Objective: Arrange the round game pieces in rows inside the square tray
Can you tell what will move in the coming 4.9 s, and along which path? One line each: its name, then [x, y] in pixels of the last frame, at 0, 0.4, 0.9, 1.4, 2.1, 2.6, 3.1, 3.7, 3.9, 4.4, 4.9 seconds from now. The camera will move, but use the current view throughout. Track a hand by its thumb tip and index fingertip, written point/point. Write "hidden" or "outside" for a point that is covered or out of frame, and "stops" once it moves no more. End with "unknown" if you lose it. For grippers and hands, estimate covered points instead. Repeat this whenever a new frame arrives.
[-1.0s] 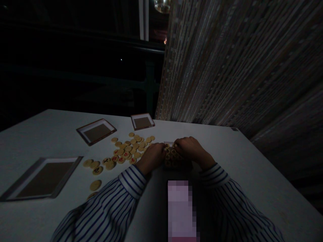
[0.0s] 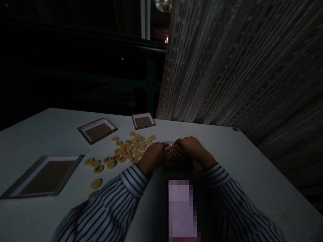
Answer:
left hand: [166, 150]/[167, 149] [166, 150]/[167, 149] [166, 150]/[167, 149] [166, 150]/[167, 150] [166, 150]/[168, 149] [167, 146]/[168, 143] [166, 173]/[169, 165] [169, 175]/[173, 166] [169, 176]/[173, 166] [167, 169]/[170, 160] [134, 133]/[139, 130]
right hand: [176, 147]/[177, 145] [176, 146]/[177, 146] [176, 147]/[177, 147] [176, 148]/[177, 148] [177, 147]/[177, 148] [185, 143]/[183, 141] [192, 169]/[189, 158] [193, 170]/[189, 164] [193, 170]/[190, 164] [193, 169]/[190, 163] [195, 167]/[192, 160]

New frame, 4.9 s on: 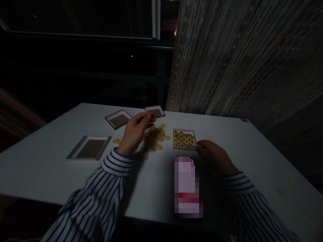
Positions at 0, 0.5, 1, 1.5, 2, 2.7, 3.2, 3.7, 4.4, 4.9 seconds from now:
round wooden piece with red character: hidden [123, 195] [123, 195] [125, 176] [127, 160] [132, 151] stops
left hand: [151, 115]/[154, 114] [121, 116]/[126, 116] [111, 145]/[116, 144] [114, 151]/[117, 149] [116, 154]/[118, 151] [122, 162]/[123, 154] stops
right hand: [199, 148]/[197, 143] [198, 149]/[196, 143] [156, 184]/[152, 173] [124, 202]/[121, 200] [129, 161]/[132, 161] [134, 153]/[137, 150] [132, 149]/[136, 146] [132, 143]/[133, 143] [129, 143]/[131, 141] [126, 135]/[124, 132]

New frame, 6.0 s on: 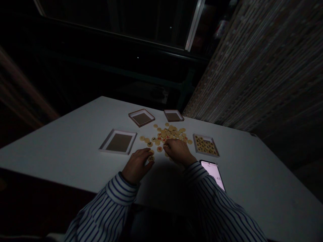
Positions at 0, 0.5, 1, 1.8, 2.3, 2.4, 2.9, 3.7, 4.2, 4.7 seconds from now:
round wooden piece with black character: [154, 140] [154, 140] [154, 140] [153, 140] [155, 135] [156, 133] [167, 135] [198, 149] [206, 149] [214, 145]
left hand: [152, 161]/[153, 154] [152, 161]/[152, 154] [153, 159]/[153, 153] [144, 153]/[147, 149] [144, 152]/[147, 148] [144, 152]/[147, 148] [148, 151]/[149, 146] [194, 150]/[194, 154] [205, 147]/[203, 152] [215, 145]/[214, 148]
right hand: [166, 146]/[167, 146] [167, 152]/[167, 148] [165, 150]/[165, 147] [155, 141]/[155, 140] [156, 137]/[155, 133] [157, 136]/[156, 133] [166, 139]/[165, 133] [195, 154]/[194, 147] [204, 154]/[202, 146] [210, 150]/[210, 144]

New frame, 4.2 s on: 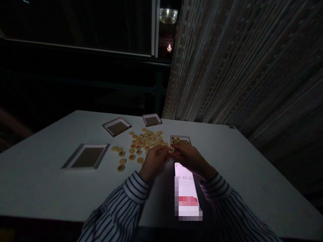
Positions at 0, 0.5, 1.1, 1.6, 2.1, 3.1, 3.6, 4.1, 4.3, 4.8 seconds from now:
round wooden piece with black character: [171, 150] [181, 145] [181, 144] [186, 135] [187, 131] [185, 137] [184, 139] hidden hidden hidden
left hand: [170, 148]/[171, 153] [182, 144]/[183, 147] [183, 145]/[183, 143] [174, 147]/[176, 144] [176, 149]/[177, 145] [176, 153]/[177, 146] stops
right hand: [171, 155]/[170, 147] [180, 150]/[180, 144] [180, 149]/[178, 143] [186, 138]/[184, 133] [186, 134]/[185, 129] [184, 138]/[185, 138] stops

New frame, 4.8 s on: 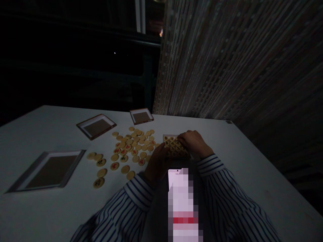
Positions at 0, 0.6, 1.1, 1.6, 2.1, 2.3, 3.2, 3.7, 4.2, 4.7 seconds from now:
right hand: [179, 139]/[179, 139] [180, 139]/[180, 141] [180, 140]/[180, 141] [180, 140]/[180, 142] [180, 140]/[180, 142] [180, 140]/[181, 142] [180, 140]/[181, 142] [180, 140]/[181, 142] [184, 137]/[185, 139] [190, 152]/[188, 146]

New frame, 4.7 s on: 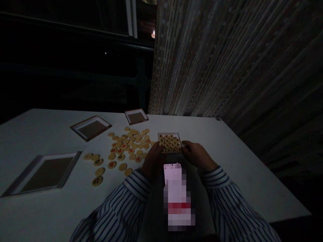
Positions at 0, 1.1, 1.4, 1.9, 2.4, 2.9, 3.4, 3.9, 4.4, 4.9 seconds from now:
round wooden piece with black character: [97, 181] [97, 181] [97, 181] [97, 181] [97, 181] [97, 181] [97, 181] [97, 182] [92, 183] [88, 182]
left hand: [165, 154]/[167, 147] [157, 149]/[157, 144] [135, 155]/[136, 154] [84, 181]/[87, 178] [79, 190]/[82, 181] [94, 188]/[93, 176] [96, 187]/[96, 176] [96, 186]/[97, 177] [91, 188]/[92, 177] [89, 186]/[90, 177]
right hand: [183, 147]/[181, 143] [196, 145]/[192, 140] [195, 150]/[190, 144] [171, 163]/[166, 153] [125, 190]/[123, 180] [107, 194]/[105, 188] [109, 194]/[103, 186] stops

